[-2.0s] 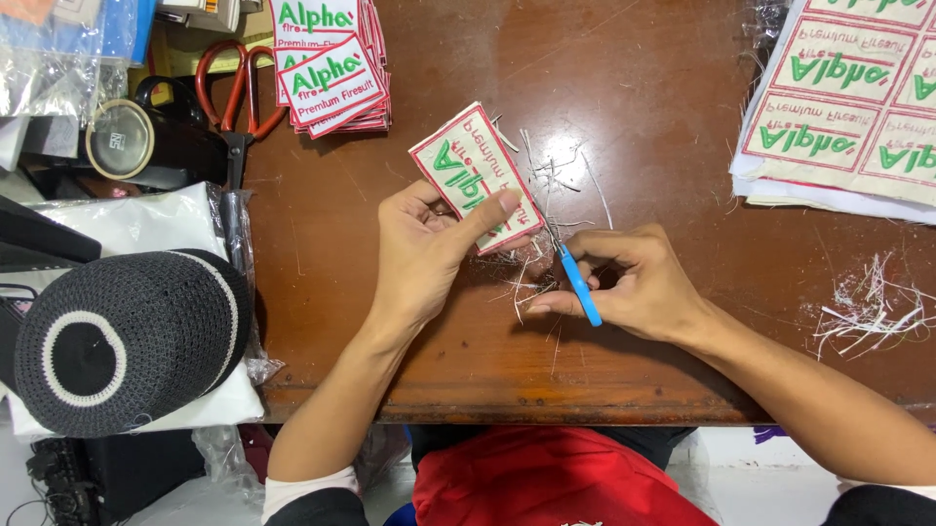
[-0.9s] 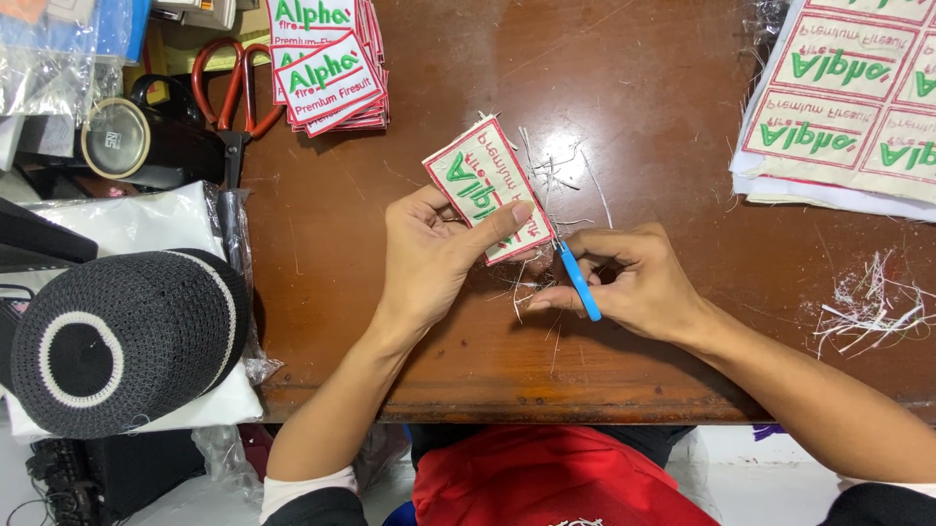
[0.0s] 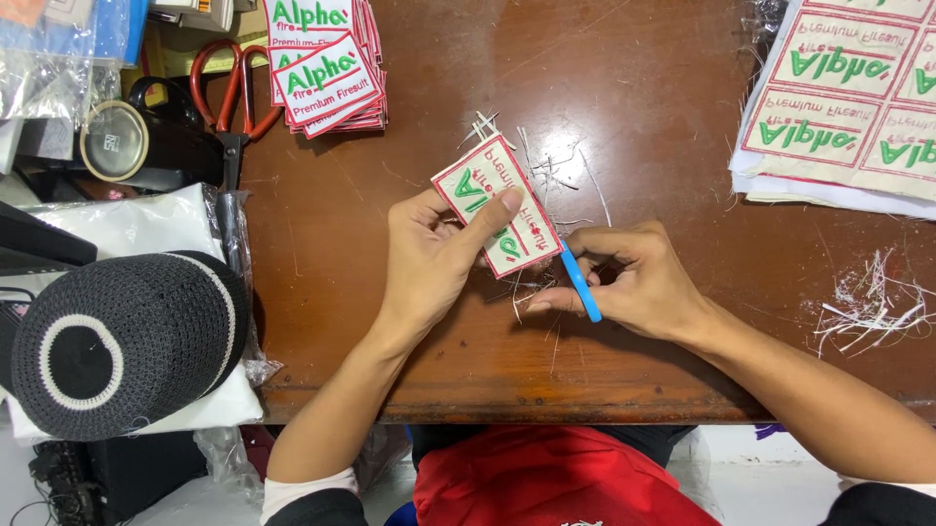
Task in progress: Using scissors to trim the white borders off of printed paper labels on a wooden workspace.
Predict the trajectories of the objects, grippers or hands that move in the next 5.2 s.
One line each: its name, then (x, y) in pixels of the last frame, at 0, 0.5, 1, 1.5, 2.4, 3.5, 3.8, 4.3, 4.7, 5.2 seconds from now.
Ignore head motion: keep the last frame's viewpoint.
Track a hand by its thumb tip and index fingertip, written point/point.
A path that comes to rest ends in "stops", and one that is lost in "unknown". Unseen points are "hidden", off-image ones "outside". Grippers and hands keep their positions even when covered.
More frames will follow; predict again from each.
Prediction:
small blue-handled scissors: (569, 257) (571, 256) (568, 256) (571, 256) (571, 246) (573, 250) (574, 249) (574, 250) (574, 245) (618, 186)
red-bordered Alpha label: (496, 205) (501, 213) (497, 210) (503, 214) (503, 216) (529, 252) (533, 256) (529, 250) (530, 252) (518, 233)
left hand: (530, 195)/(513, 193) (532, 202)/(519, 203) (528, 195)/(513, 198) (535, 204)/(522, 205) (510, 185)/(507, 172) (528, 202)/(527, 195) (532, 205)/(532, 200) (529, 196)/(530, 194) (532, 201)/(535, 198) (517, 216)/(514, 179)
right hand: (536, 301)/(559, 284) (538, 293)/(561, 282) (536, 298)/(559, 285) (535, 296)/(557, 280) (538, 289)/(560, 274) (544, 283)/(567, 273) (546, 280)/(570, 274) (551, 279)/(569, 276) (546, 274)/(565, 270) (581, 217)/(609, 213)

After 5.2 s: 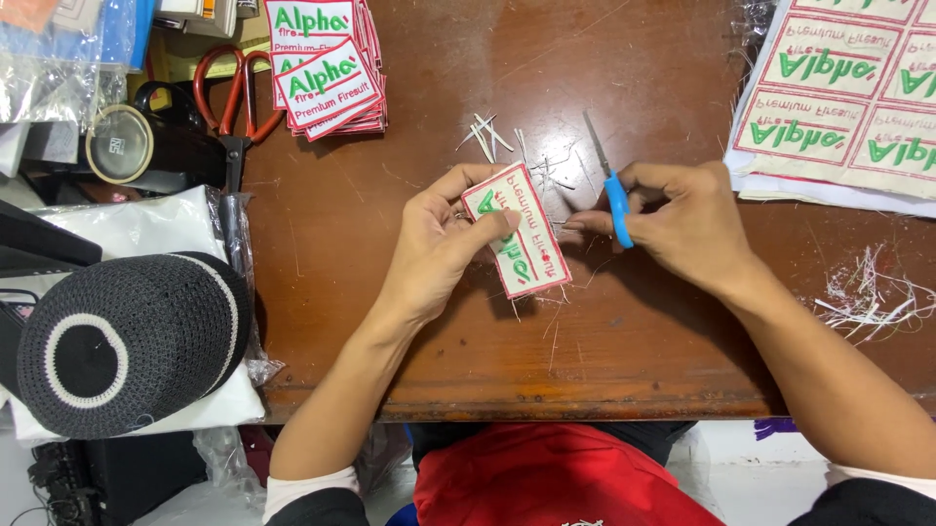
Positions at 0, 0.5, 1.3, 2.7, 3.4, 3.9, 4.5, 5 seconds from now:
small blue-handled scissors: (613, 184) (647, 172) (634, 194) (620, 163) (637, 163) (621, 193) (573, 239) (572, 242)
red-bordered Alpha label: (516, 231) (528, 202) (534, 194) (511, 150) (554, 159) (509, 200) (472, 195) (482, 221)
left hand: (515, 214)/(512, 178) (531, 233)/(522, 223) (528, 256)/(541, 251) (478, 223)/(524, 169) (548, 232)/(552, 205) (538, 220)/(528, 208) (500, 189)/(464, 179) (490, 228)/(486, 218)
right hand: (577, 215)/(605, 210) (597, 225)/(614, 199) (581, 235)/(587, 224) (583, 213)/(585, 176) (588, 206)/(612, 171) (586, 226)/(607, 184) (556, 293)/(552, 253) (555, 306)/(547, 254)

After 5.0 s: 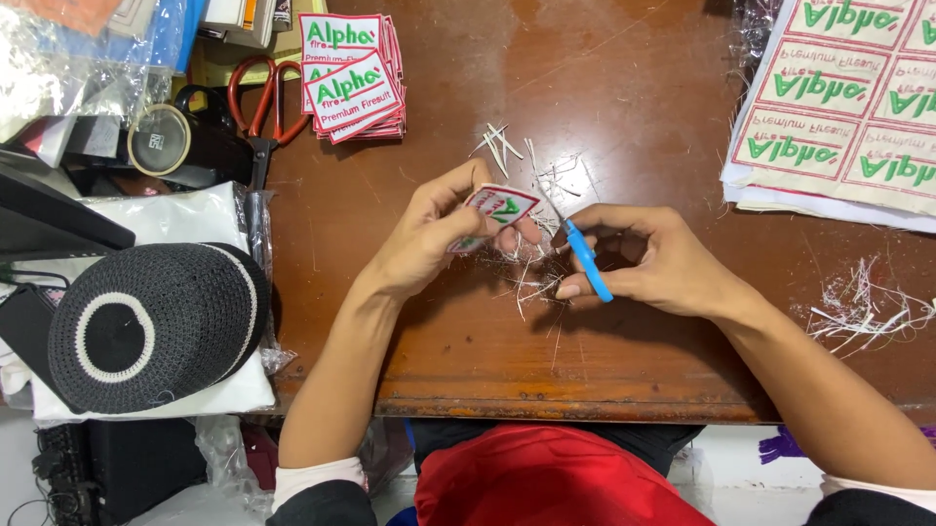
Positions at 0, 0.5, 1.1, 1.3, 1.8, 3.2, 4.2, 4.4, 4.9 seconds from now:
small blue-handled scissors: (575, 238) (612, 191) (651, 171) (635, 178) (594, 223) (584, 230) stops
red-bordered Alpha label: (491, 215) (519, 233) (537, 210) (513, 181) (506, 146) (500, 186) (505, 189) stops
left hand: (498, 221)/(495, 212) (546, 246)/(540, 179) (588, 252)/(576, 216) (561, 197)/(546, 184) (572, 162)/(542, 139) (575, 201)/(540, 167) (575, 205)/(543, 169) stops
right hand: (558, 298)/(551, 249) (569, 237)/(590, 192) (594, 211)/(623, 174) (587, 224)/(610, 180) (562, 267)/(567, 229) (549, 266)/(564, 236) (551, 265)/(568, 239) (551, 270)/(568, 242) (553, 262)/(569, 239)

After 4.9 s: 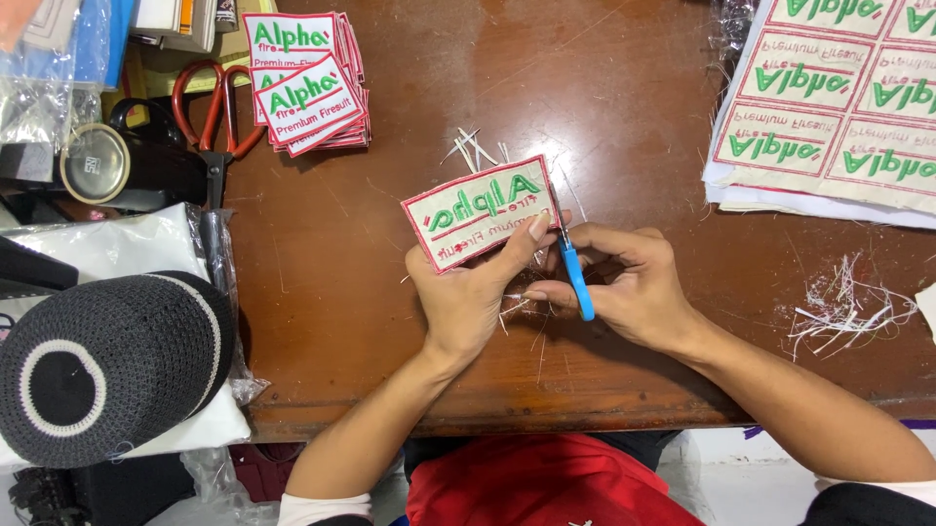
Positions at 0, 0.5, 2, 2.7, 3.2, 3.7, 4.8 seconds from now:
small blue-handled scissors: (569, 253) (573, 255) (551, 270) stops
red-bordered Alpha label: (481, 213) (486, 217) (468, 248) (471, 245) (473, 247) (474, 247) (484, 255)
left hand: (551, 229)/(518, 194) (551, 235)/(521, 197) (503, 246)/(502, 234) (501, 227)/(502, 213) (502, 227)/(503, 214) (498, 219)/(498, 204) (513, 230)/(516, 215)
right hand: (531, 288)/(547, 262) (530, 292)/(545, 263) (525, 320)/(534, 292) (522, 305)/(539, 291) stops

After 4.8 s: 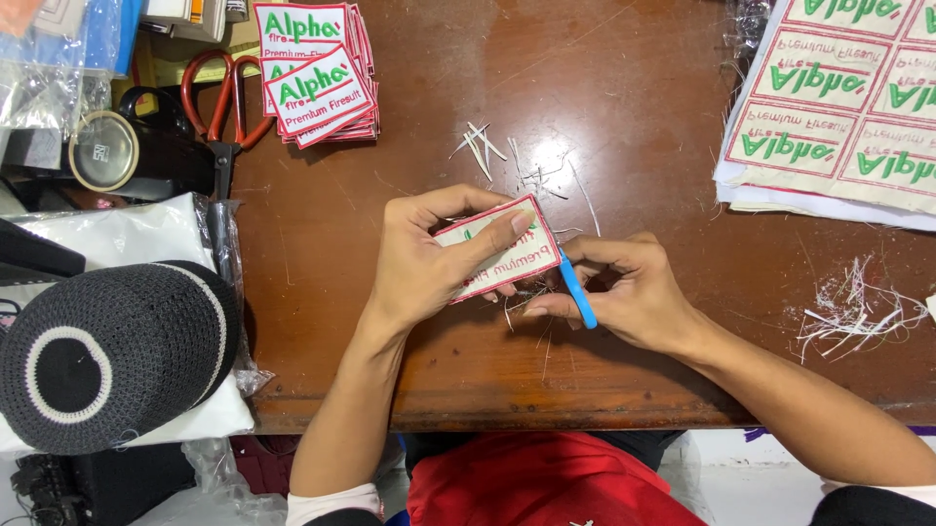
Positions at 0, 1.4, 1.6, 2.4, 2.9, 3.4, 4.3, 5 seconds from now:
small blue-handled scissors: (566, 264) (604, 222) (616, 215) (570, 260) (566, 265) stops
red-bordered Alpha label: (494, 248) (488, 226) (507, 220) (466, 222) stops
left hand: (524, 224)/(527, 209) (533, 227)/(514, 203) (538, 227)/(532, 218) (502, 221)/(489, 195) (500, 225)/(490, 198) stops
right hand: (529, 306)/(548, 289) (559, 256)/(573, 251) (565, 251)/(571, 233) (549, 312)/(556, 288) (545, 313)/(552, 287) (541, 314)/(553, 294) stops

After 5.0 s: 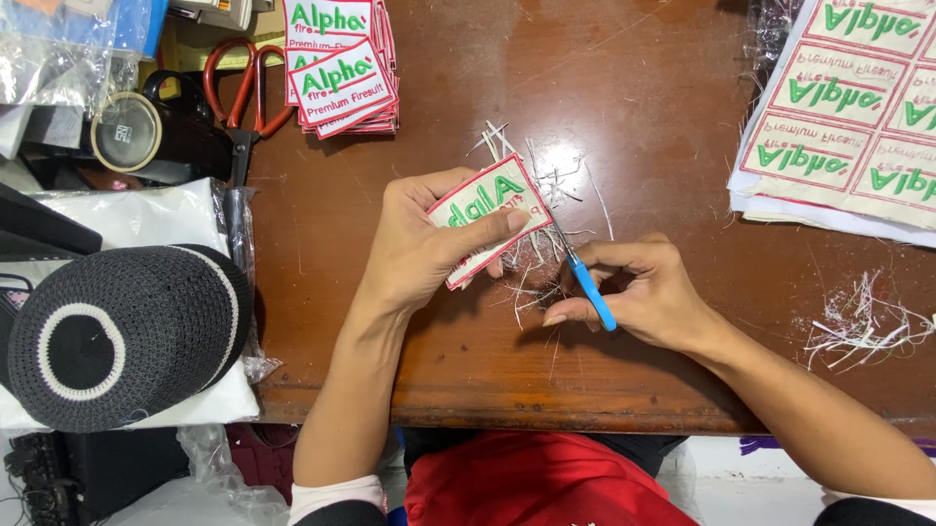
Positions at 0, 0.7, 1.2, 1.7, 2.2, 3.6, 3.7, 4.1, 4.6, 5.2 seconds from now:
small blue-handled scissors: (579, 269) (576, 267) (576, 265) (574, 263) (575, 261) (576, 263) (576, 265) (577, 263) (577, 259) (624, 215)
red-bordered Alpha label: (488, 219) (487, 220) (491, 222) (491, 223) (495, 226) (499, 228) (499, 228) (502, 231) (502, 231) (538, 210)
left hand: (524, 223)/(516, 199) (524, 224)/(519, 200) (527, 227)/(521, 202) (525, 226)/(519, 202) (527, 230)/(522, 209) (533, 233)/(527, 212) (533, 233)/(527, 212) (537, 237)/(531, 216) (533, 236)/(528, 217) (551, 205)/(555, 184)
right hand: (549, 314)/(567, 293) (546, 308)/(566, 295) (547, 310)/(564, 290) (544, 311)/(563, 295) (546, 303)/(567, 294) (540, 309)/(562, 300) (543, 311)/(566, 297) (542, 305)/(563, 296) (544, 300)/(563, 292) (582, 244)/(589, 217)

